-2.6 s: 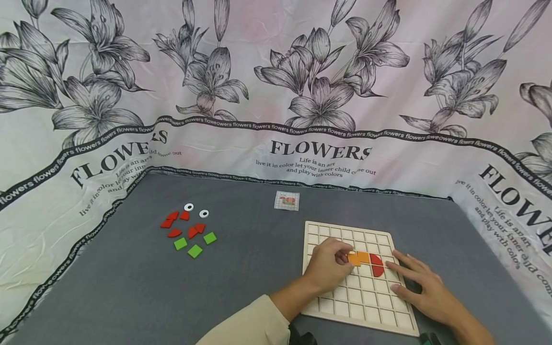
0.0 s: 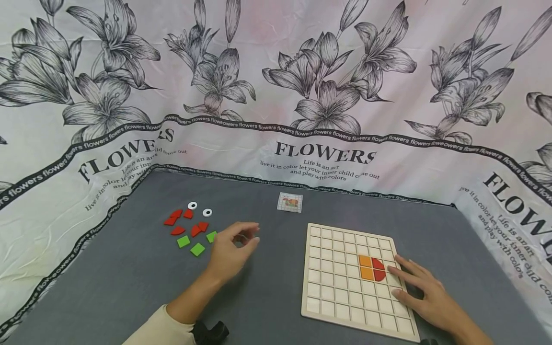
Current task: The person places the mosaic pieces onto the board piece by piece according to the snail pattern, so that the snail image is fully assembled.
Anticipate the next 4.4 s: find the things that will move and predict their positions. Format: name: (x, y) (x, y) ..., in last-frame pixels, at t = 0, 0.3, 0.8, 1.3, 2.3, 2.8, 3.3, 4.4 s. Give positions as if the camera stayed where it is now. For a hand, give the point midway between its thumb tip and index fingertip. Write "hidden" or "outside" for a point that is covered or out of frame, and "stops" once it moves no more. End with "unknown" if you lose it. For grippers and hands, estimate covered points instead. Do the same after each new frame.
red quarter-circle tile: (195, 231) (195, 231) (195, 231) (195, 231) (197, 231) (197, 231) (209, 225) (301, 235)
left hand: (264, 232) (239, 228) (199, 223) (201, 226) (206, 228) (207, 227) (217, 222) (309, 233)

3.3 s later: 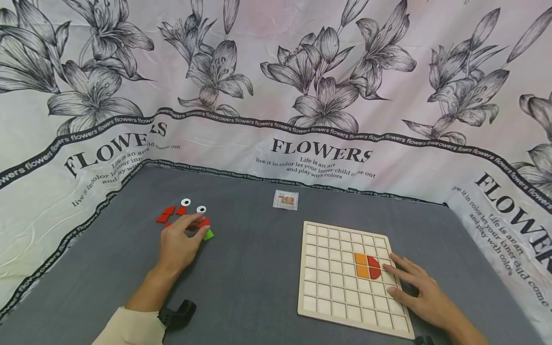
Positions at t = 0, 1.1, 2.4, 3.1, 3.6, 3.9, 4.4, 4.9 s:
red quarter-circle tile: (204, 223) (299, 233) (347, 256) stops
left hand: (212, 220) (307, 231) (355, 252) (352, 249) (325, 233) (300, 232) (245, 216) (204, 212)

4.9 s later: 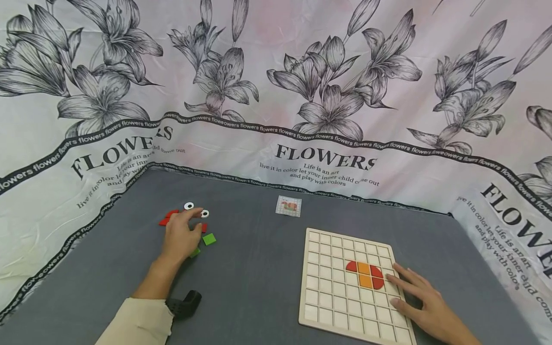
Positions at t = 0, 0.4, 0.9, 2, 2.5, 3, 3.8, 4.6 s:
red quarter-circle tile: (204, 227) (205, 228) (205, 230) (209, 226) (227, 226) (232, 231) (253, 243) (307, 262)
left hand: (207, 216) (210, 222) (212, 229) (216, 226) (231, 226) (236, 229) (255, 238) (307, 255)

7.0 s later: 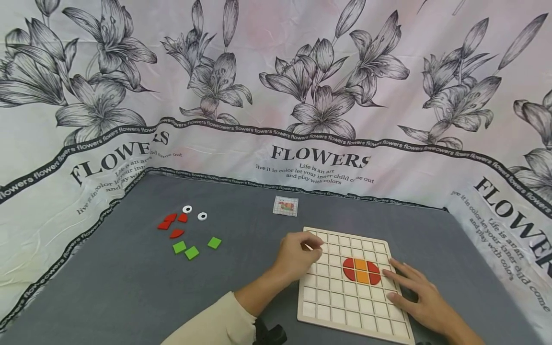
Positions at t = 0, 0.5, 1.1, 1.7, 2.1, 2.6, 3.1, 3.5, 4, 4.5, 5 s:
red quarter-circle tile: (177, 234) (177, 234) (177, 234) (177, 234) (177, 234) (180, 233) (183, 234) (184, 233) (185, 232) (185, 232) (206, 221)
left hand: (326, 247) (275, 232) (217, 222) (181, 228) (180, 229) (187, 231) (188, 231) (188, 230) (190, 231) (190, 229) (208, 221)

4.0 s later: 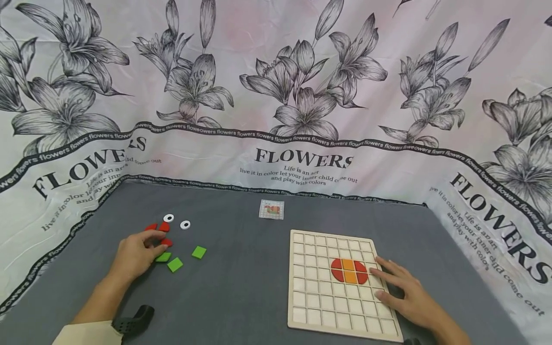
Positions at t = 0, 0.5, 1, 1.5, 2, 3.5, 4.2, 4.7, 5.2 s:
red quarter-circle tile: (166, 242) (166, 242) (188, 230) (227, 239) (276, 250) (365, 289) (369, 293) stops
left hand: (173, 240) (172, 239) (191, 229) (233, 238) (281, 247) (367, 283) (372, 287) stops

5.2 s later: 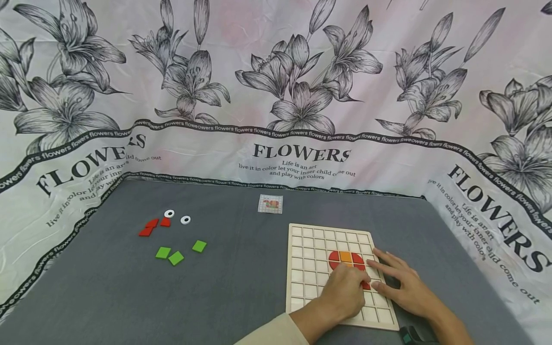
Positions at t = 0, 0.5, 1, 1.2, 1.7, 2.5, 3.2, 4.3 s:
green square tile: (199, 246) (199, 246) (199, 246) (199, 246) (199, 246) (196, 245) (201, 246) (232, 245)
left hand: (368, 281) (366, 273) (328, 251) (307, 245) (255, 235) (207, 234) (207, 241) (238, 244)

